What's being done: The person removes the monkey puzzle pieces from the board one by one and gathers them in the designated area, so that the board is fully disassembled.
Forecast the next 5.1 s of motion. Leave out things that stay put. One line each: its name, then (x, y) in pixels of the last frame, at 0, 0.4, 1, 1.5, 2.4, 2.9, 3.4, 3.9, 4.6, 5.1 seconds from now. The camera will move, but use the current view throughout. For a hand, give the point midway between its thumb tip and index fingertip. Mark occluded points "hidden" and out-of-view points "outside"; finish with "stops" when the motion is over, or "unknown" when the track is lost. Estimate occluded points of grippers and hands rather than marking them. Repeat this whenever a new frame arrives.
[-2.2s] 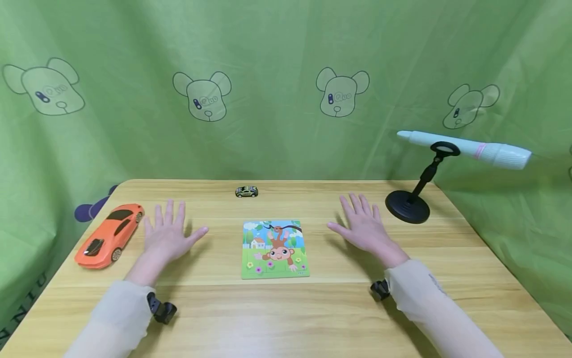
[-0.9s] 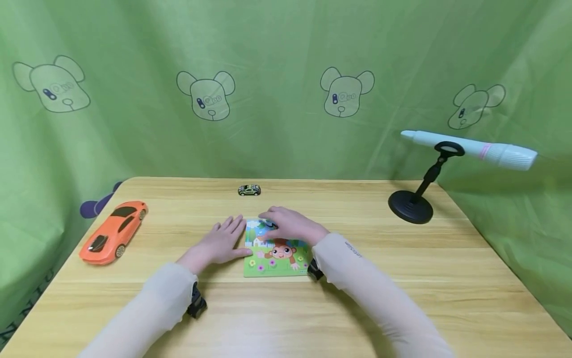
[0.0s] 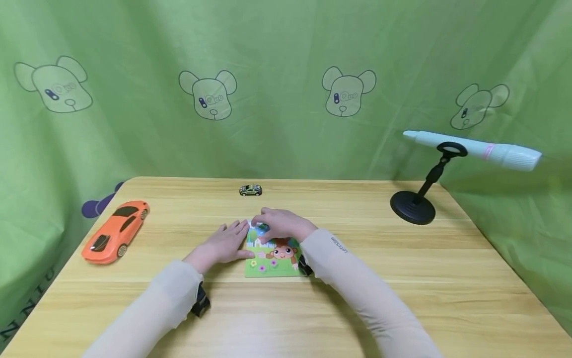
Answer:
puzzle piece with cloud and tree: (258, 229) (258, 228) (262, 225) (293, 220) (333, 230) stops
right hand: (270, 233) (269, 233) (277, 220) (308, 213) (346, 221) (346, 221) (336, 215) (295, 224) (283, 231) (283, 230)

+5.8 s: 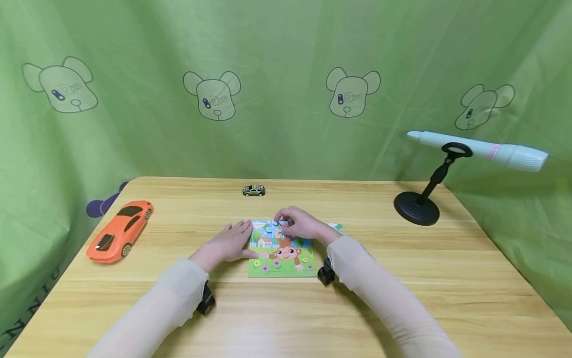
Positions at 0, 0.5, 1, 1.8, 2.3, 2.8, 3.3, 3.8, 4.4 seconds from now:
puzzle piece with branch and monkey tail: (278, 228) (278, 228) (278, 227) (314, 212) (355, 223) (367, 229) stops
right hand: (292, 225) (297, 231) (299, 232) (333, 209) (372, 215) (383, 222) (382, 224) (380, 220) (338, 214)

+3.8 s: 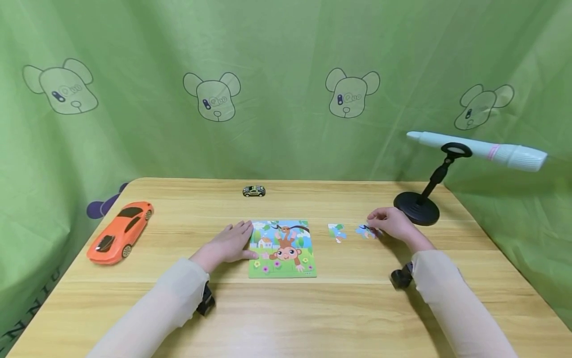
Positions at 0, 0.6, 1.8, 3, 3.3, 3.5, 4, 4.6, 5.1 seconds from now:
puzzle piece with branch and leaves: (299, 230) (299, 230) (297, 230) (297, 229) (297, 228) (300, 223) (335, 218) (393, 227) (403, 233)
right hand: (380, 220) (338, 214) (307, 238) (304, 230) (306, 224) (312, 219) (353, 213) (409, 219) (418, 227)

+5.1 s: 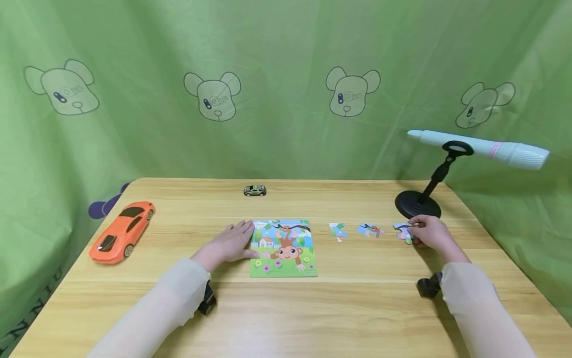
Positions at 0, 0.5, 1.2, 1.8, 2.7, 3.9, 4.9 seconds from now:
puzzle piece with house: (264, 246) (264, 246) (264, 246) (264, 246) (264, 246) (265, 239) (338, 252)
right hand: (420, 226) (419, 226) (375, 207) (308, 225) (283, 244) (286, 236) (353, 244)

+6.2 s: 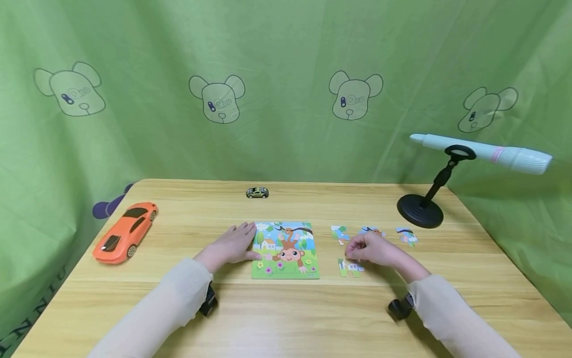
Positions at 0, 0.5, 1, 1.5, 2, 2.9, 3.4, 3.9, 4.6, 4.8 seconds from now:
puzzle piece with monkey face: (286, 250) (286, 250) (286, 250) (286, 250) (286, 249) (288, 246) (304, 240) (350, 245) (384, 265) (384, 265)
right hand: (360, 254) (329, 244) (303, 244) (299, 242) (299, 243) (301, 234) (325, 228) (369, 233) (398, 255) (399, 256)

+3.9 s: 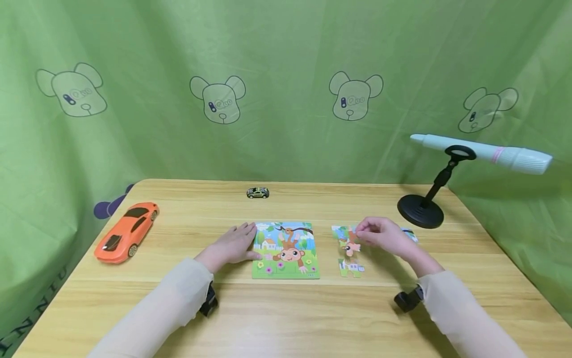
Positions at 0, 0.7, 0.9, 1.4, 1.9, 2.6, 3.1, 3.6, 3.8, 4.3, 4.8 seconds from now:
puzzle piece with monkey face: (350, 245) (385, 265) (385, 266) (385, 266) (384, 268) hidden hidden hidden hidden hidden hidden
right hand: (369, 234) (398, 255) (399, 256) (398, 256) (382, 242) (330, 241) (320, 244) (320, 246) (319, 246) (320, 245) (322, 252)

